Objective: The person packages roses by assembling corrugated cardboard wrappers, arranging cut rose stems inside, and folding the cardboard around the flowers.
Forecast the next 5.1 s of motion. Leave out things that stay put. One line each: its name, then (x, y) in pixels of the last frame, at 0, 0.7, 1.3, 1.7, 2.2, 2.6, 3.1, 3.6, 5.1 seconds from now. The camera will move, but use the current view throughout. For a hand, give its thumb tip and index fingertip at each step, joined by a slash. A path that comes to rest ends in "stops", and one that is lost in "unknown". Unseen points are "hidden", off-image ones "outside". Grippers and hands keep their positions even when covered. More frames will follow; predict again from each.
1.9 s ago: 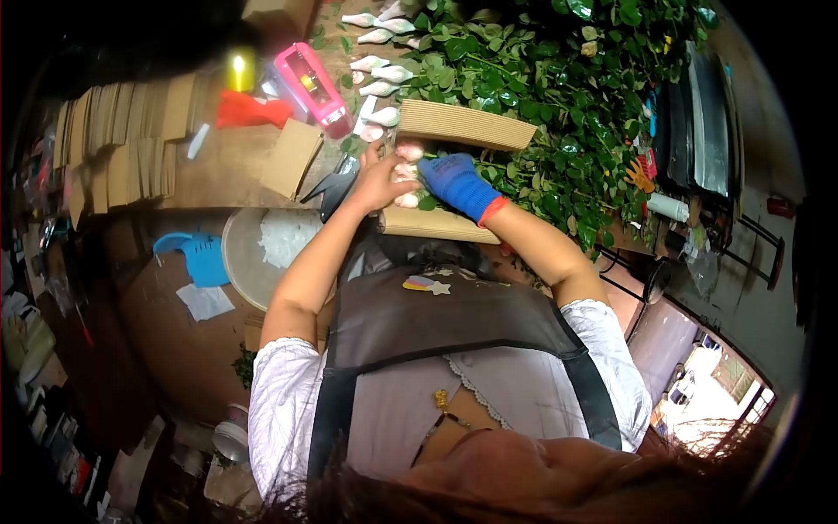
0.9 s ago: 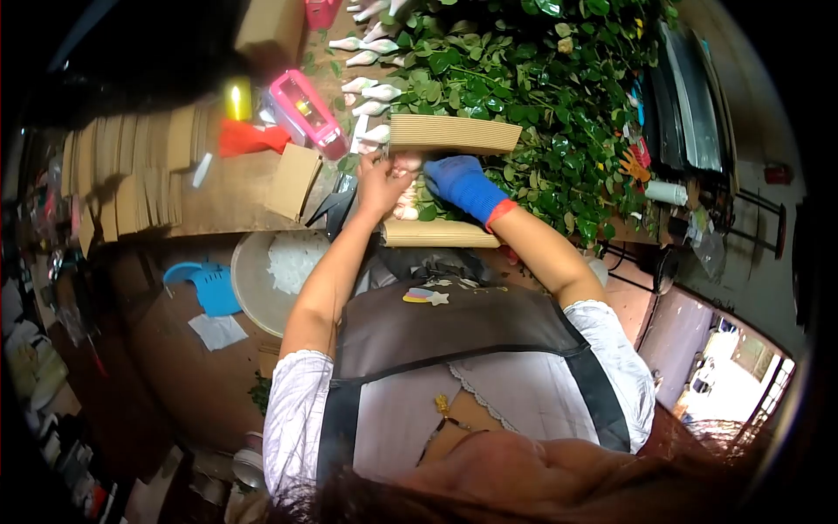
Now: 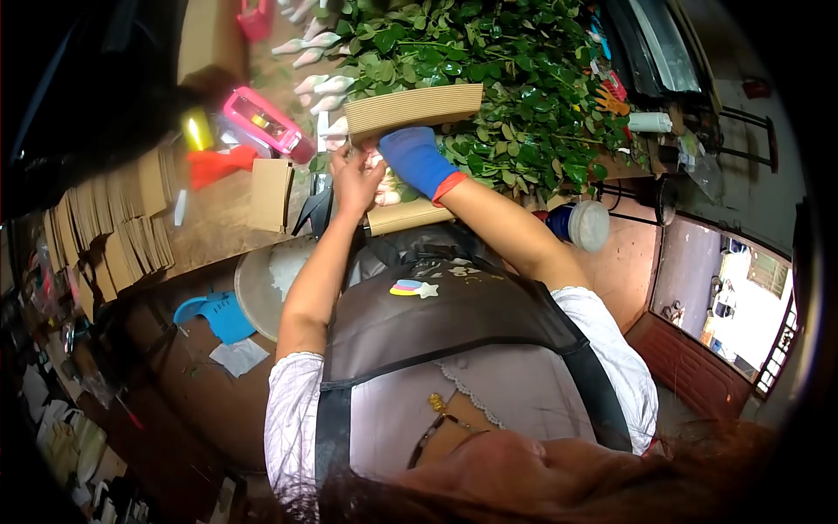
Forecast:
long corrugated cardboard sheet: (203, 33) (203, 33) (203, 33) (203, 33) (184, 1) outside (132, 35) (408, 62) (396, 95)
left hand: (384, 165)/(368, 156) (378, 160)/(362, 154) (381, 160)/(350, 151) (342, 151)/(324, 136) (224, 63)/(209, 55) (227, 53)/(213, 57) (328, 198)/(317, 224) (364, 168)/(362, 175) (410, 186)/(408, 149)
right hand: (385, 152)/(390, 147) (391, 166)/(397, 158) (387, 203)/(401, 193) (388, 202)/(383, 190) (403, 205)/(392, 186) (400, 206)/(392, 190) (404, 184)/(377, 156) (467, 152)/(461, 151) (275, 199)/(254, 193)

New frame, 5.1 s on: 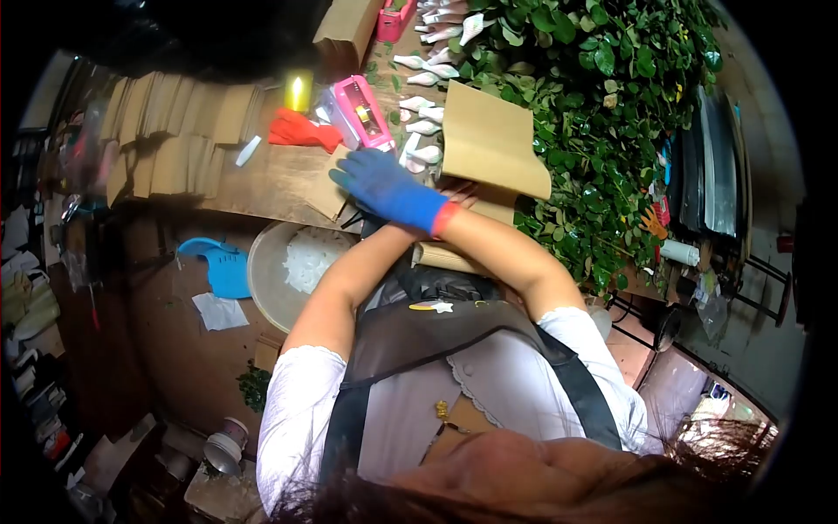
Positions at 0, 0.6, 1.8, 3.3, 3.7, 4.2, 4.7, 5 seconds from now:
long corrugated cardboard sheet: (490, 151) (495, 145) (511, 160) stops
small cardboard piece: (329, 185) (405, 200) (459, 212) (464, 200) stops
leafy rose with white bud sleeve: hidden hidden (560, 145) (500, 244) stops
leafy rose with white bud sleeve: hidden hidden hidden hidden hidden hidden (522, 91) (524, 110)
left hand: (463, 232)/(475, 200) (462, 231)/(474, 199) (455, 220)/(458, 214) (444, 240)/(458, 225) stops
right hand: (352, 189)/(337, 174) (417, 222)/(410, 203) (556, 156)/(565, 134) (575, 184)/(577, 173) (549, 95)/(546, 88) (563, 144)/(557, 133) (551, 112)/(555, 101) (572, 132)/(564, 122)

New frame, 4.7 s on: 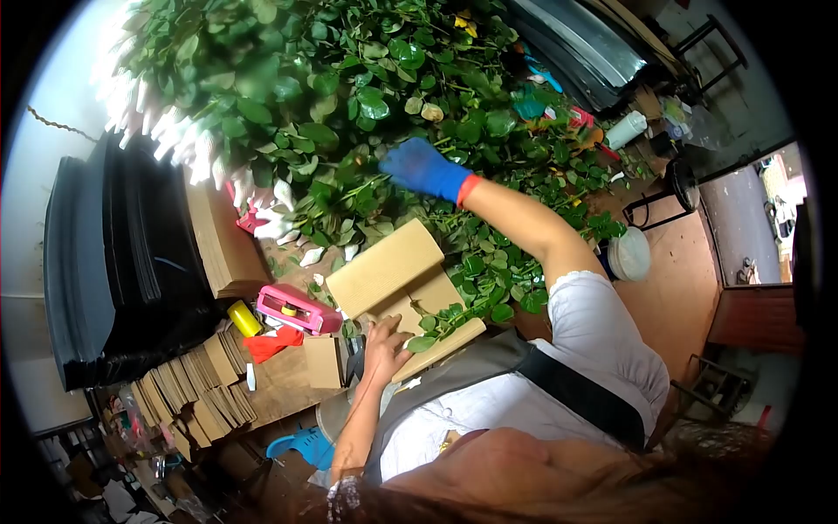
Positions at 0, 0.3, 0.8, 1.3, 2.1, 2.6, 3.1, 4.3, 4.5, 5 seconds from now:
leafy rose with white bud sleeve: (364, 187) (384, 194) (374, 197) (364, 274) (460, 301) (460, 301) (460, 301) hidden hidden hidden
leafy rose with white bud sleeve: hidden hidden hidden hidden hidden (393, 191) (392, 164) (461, 295) stops
leafy rose with white bud sleeve: hidden hidden hidden hidden hidden hidden hidden (471, 194) (492, 163) (429, 215)
left hand: (410, 352)/(410, 337) (409, 352)/(411, 336) (407, 352)/(409, 338) (407, 351)/(407, 336) (406, 352)/(408, 326) (408, 335)/(405, 327) (408, 334)/(407, 330) (406, 331)/(396, 315) stops
right hand: (395, 181)/(389, 170) (429, 171)/(418, 167) (390, 180)/(389, 176) (404, 242)/(379, 243) (453, 207)/(448, 199) (420, 178)/(416, 173) (465, 156)/(447, 144) (495, 195)/(486, 185) (539, 155)/(524, 146) (442, 165)/(438, 152)

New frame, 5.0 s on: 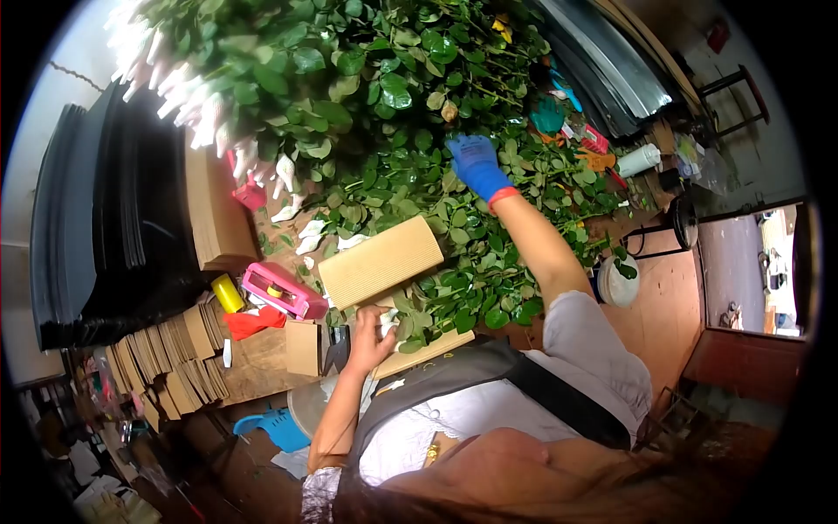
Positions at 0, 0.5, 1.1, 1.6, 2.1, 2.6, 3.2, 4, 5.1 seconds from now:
leafy rose with white bud sleeve: (426, 155) (392, 124) (568, 164) hidden hidden hidden hidden hidden hidden
leafy rose with white bud sleeve: hidden hidden hidden hidden (407, 180) (418, 191) (458, 270) (447, 286) hidden
left hand: (392, 329)/(384, 310) (387, 320)/(384, 313) (388, 320)/(384, 312) (390, 320)/(385, 310) (390, 321)/(385, 311) (389, 320)/(386, 313) (387, 317)/(365, 298) (377, 318)/(367, 304) (376, 319)/(364, 304)
right hand: (453, 165)/(451, 151) (460, 134)/(452, 113) (594, 157)/(602, 134) (447, 155)/(438, 150) (427, 175)/(418, 172) (459, 185)/(438, 171) (491, 265)/(487, 261) (612, 231)/(612, 232) (637, 217)/(638, 218)

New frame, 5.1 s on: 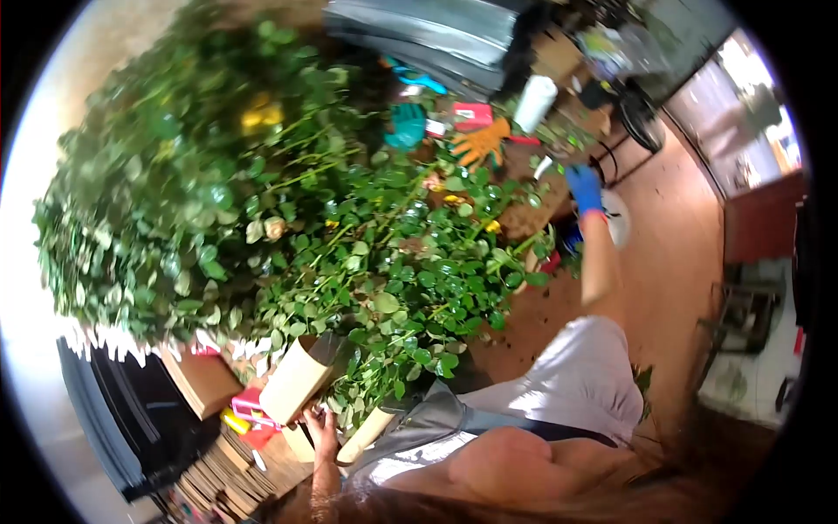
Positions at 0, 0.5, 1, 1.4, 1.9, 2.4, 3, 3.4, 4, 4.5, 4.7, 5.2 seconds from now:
red-handled pruning shears: (541, 168) (551, 173) (543, 178) (295, 432) (260, 443) (95, 255) (89, 258) (170, 260) (175, 267) (187, 264) (174, 265) (417, 158)
left hand: (329, 411)/(316, 402) (330, 411)/(312, 401) (329, 381)/(312, 367) (318, 399)/(305, 379) (276, 447)/(249, 423) (322, 450)/(315, 444) (329, 445)/(327, 438) (335, 436)/(334, 431) (333, 437)/(336, 431) (333, 437)/(336, 431) (332, 437)/(334, 431) (335, 437)/(326, 426)
right hand: (565, 169)/(569, 168) (549, 181)/(558, 179) (563, 182)/(543, 163) (334, 426)/(302, 407) (301, 493)/(258, 435) (116, 274)/(103, 218) (102, 270)/(108, 239) (189, 278)/(182, 233) (191, 285)/(188, 256) (201, 282)/(187, 239) (185, 280)/(178, 247) (423, 185)/(430, 147)

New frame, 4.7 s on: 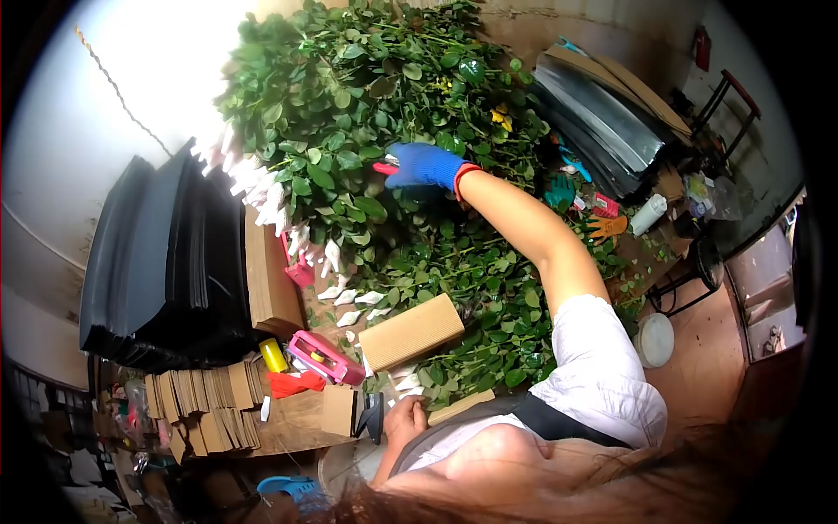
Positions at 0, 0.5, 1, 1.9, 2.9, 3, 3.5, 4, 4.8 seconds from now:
red-handled pruning shears: (384, 165) (580, 212) (581, 199) hidden hidden hidden hidden hidden hidden
bunch of leafy roses: hidden hidden (366, 75) (342, 69) (456, 269) stops
leafy rose with white bud sleeve: hidden hidden hidden hidden (487, 292) (490, 294) (421, 223) (485, 249) (453, 351)
left hand: (417, 403)/(420, 398) (424, 402)/(418, 389) (428, 386)/(421, 361) (421, 388)/(397, 365) (425, 388)/(406, 370) (426, 388)/(406, 372) (425, 387)/(405, 369) (406, 373)/(400, 368) (418, 377)/(405, 371)
right hand: (392, 182)/(394, 157) (580, 231)/(588, 209) (584, 188)/(586, 176) (370, 77)/(353, 63) (505, 310)/(499, 292) (508, 306)/(505, 291) (458, 241)/(451, 231) (525, 260)/(520, 255) (476, 344)/(470, 337)

